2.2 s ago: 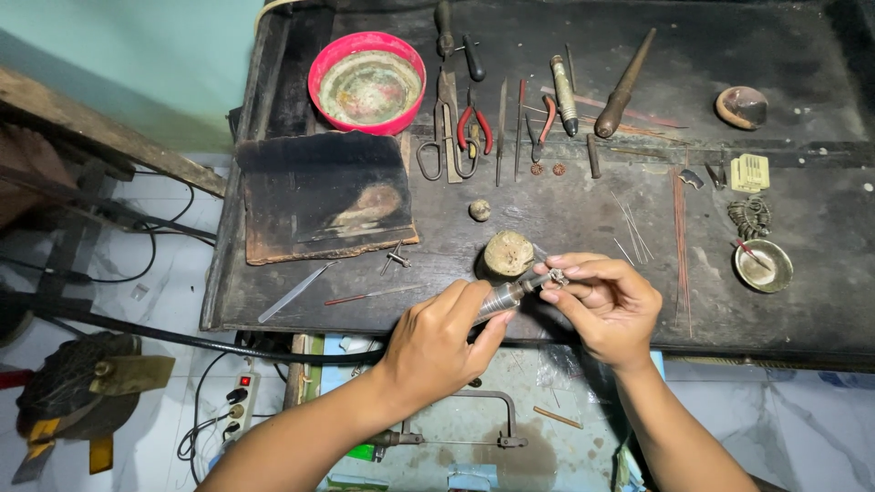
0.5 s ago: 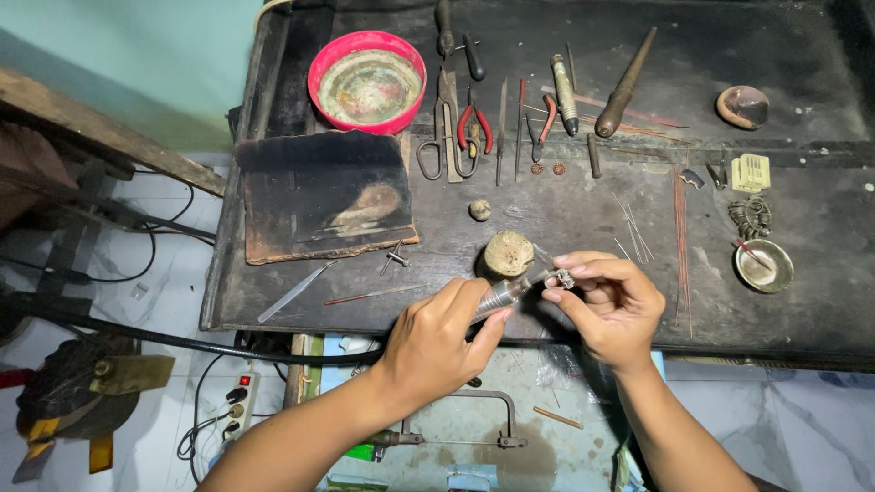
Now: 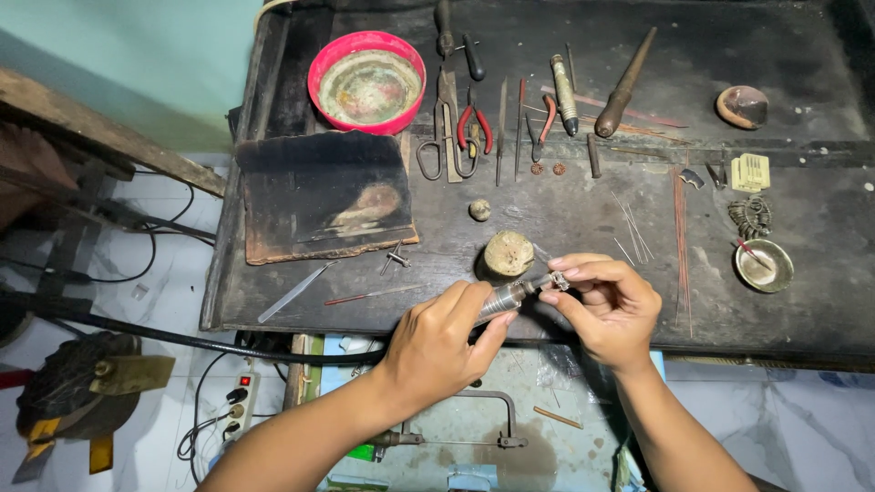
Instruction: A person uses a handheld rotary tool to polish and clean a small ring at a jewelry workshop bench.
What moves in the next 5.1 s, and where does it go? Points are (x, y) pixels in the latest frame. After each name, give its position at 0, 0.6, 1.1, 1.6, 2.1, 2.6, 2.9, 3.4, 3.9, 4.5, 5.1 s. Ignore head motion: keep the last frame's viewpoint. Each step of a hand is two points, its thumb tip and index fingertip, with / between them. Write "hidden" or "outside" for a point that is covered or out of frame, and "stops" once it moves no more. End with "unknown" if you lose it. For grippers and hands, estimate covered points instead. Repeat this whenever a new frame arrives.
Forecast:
right hand: (551, 293)/(573, 278) (550, 278)/(564, 263) (563, 285)/(585, 262) (553, 290)/(573, 282) (545, 293)/(573, 290) (542, 293)/(566, 292) (541, 296)/(564, 294) (539, 301)/(564, 294) (551, 290)/(566, 297) (547, 289)/(563, 291) (550, 287)/(562, 284)

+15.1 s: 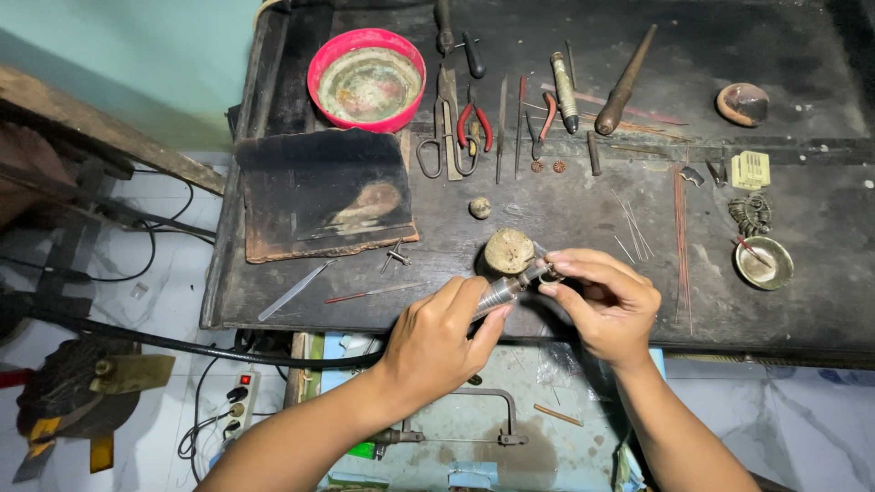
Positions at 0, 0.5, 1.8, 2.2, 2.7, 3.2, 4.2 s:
silver rotary tool handpiece: (492, 294) (493, 295) (492, 292) (485, 277) (495, 291) (494, 297) (492, 297)
small silver ring: (550, 275) (552, 275) (559, 273) (569, 264) (569, 265) (548, 281) (544, 279)
left hand: (504, 308)/(487, 292) (504, 311)/(487, 293) (503, 311)/(487, 292) (482, 297)/(482, 269) (492, 308)/(493, 281) (490, 314)/(492, 286) (488, 314)/(490, 286)
right hand: (540, 282)/(556, 270) (545, 284)/(561, 268) (551, 284)/(570, 262) (561, 278)/(584, 253) (561, 273)/(575, 252) (541, 290)/(548, 275) (543, 285)/(544, 266)

